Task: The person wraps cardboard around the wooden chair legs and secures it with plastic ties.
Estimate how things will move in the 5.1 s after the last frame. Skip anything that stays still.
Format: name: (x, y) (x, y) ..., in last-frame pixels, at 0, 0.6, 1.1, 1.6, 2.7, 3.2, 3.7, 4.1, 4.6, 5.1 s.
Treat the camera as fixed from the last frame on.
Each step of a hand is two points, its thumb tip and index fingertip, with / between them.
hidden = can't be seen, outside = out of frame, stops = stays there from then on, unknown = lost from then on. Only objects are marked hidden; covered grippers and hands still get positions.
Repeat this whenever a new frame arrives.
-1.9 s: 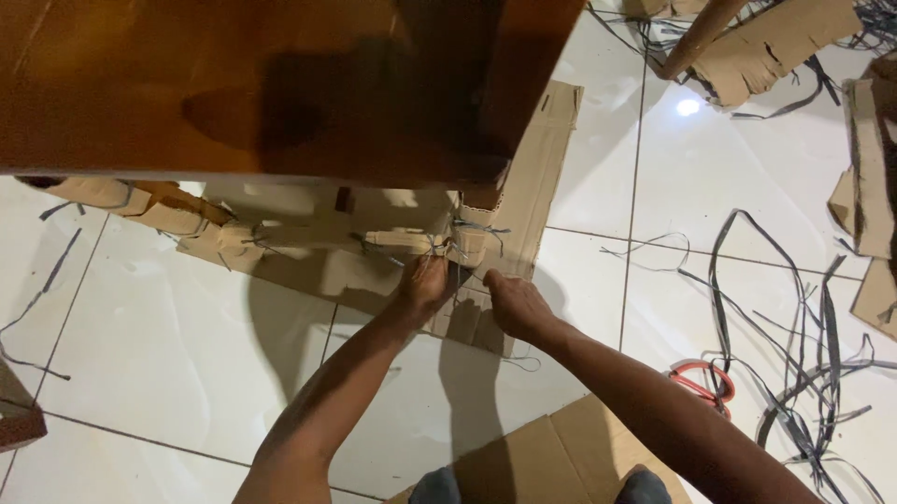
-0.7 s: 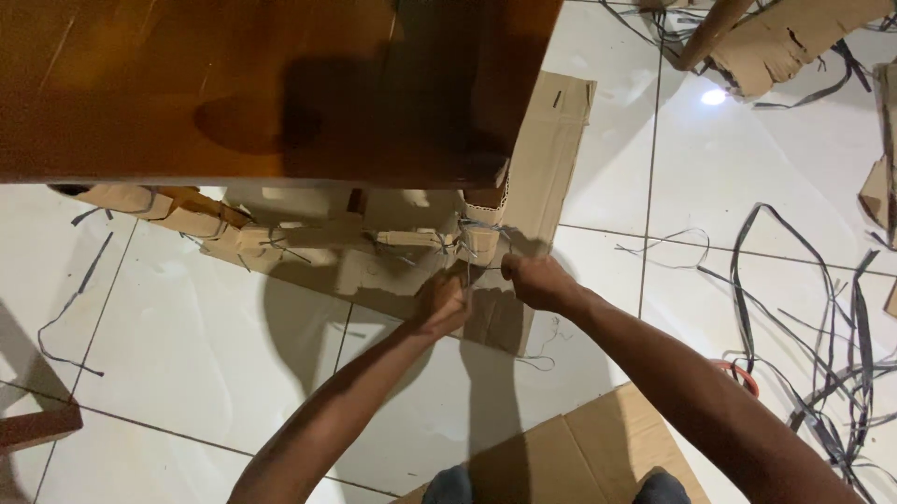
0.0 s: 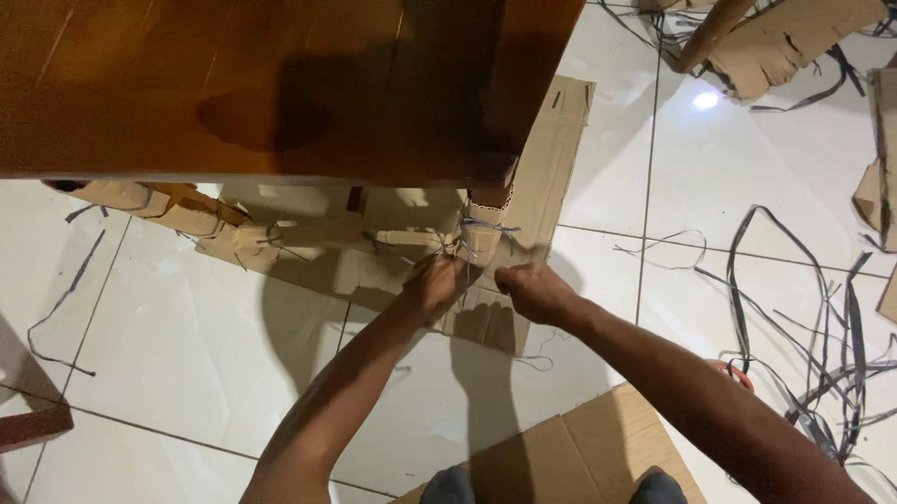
left hand: (472, 265)/(455, 279) (466, 303)/(465, 292) (471, 291)/(470, 286) (468, 286)/(467, 274) (466, 278)/(469, 299) (475, 276)/(478, 266) (476, 273)/(476, 267) (482, 270)/(477, 269) stops
right hand: (513, 287)/(505, 290) (518, 280)/(506, 275) (503, 278)/(499, 266) (492, 278)/(489, 275) (478, 279)/(481, 280) (485, 278)/(483, 283) (495, 273)/(488, 275) (504, 291)/(491, 280) (490, 284)/(494, 288) (492, 277)/(491, 273)

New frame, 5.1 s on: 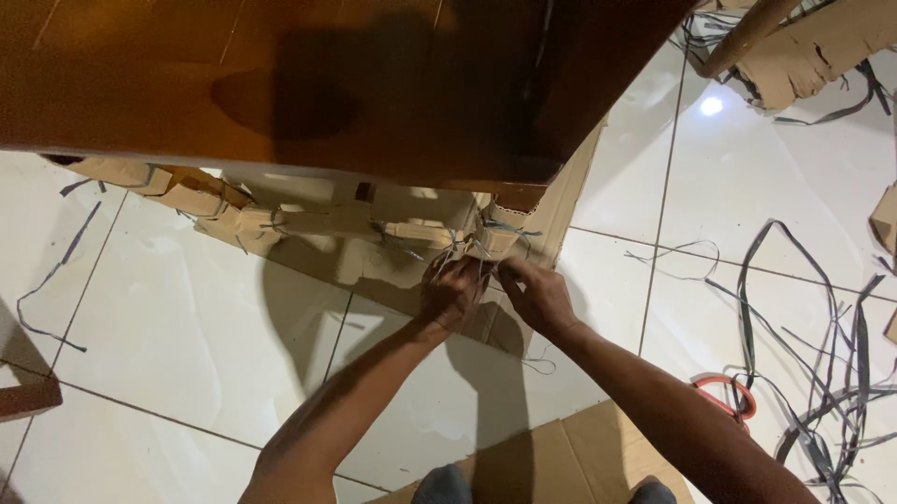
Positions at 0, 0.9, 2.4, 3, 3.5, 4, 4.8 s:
wooden chair with cardboard-wrapped legs: (311, 77) (311, 77) (311, 77) (311, 77) (311, 77) (311, 77) (253, 9)
thin gray plastic tie: (485, 269) (484, 268) (488, 268) (487, 274) (486, 292) (495, 302) (495, 302)
left hand: (491, 274)/(482, 259) (492, 267)/(478, 265) (486, 253)/(471, 238) (463, 265)/(460, 269) (482, 312)/(476, 307) (478, 290)/(502, 273) (496, 313)/(500, 311)
right hand: (500, 276)/(500, 272) (499, 279)/(499, 277) (513, 283)/(519, 289) (530, 305)/(536, 308) (557, 302)/(557, 299) (553, 273)/(552, 269) (474, 198)/(519, 157)

